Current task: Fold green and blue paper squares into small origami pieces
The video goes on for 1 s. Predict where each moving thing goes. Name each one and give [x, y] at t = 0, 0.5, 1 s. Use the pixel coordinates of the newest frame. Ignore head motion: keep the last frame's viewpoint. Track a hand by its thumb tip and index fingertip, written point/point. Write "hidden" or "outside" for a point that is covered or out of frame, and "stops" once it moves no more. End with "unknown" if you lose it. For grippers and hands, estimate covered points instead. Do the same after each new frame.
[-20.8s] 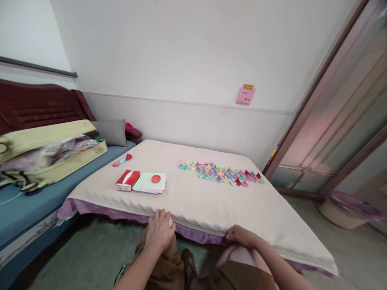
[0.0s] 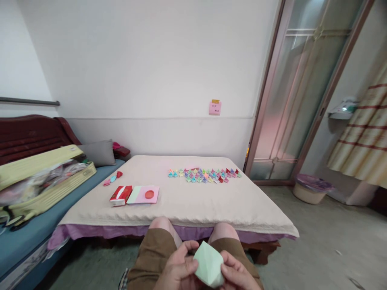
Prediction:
left hand: [197, 261]/[199, 250] [205, 278]/[202, 255] [199, 257]/[201, 262]

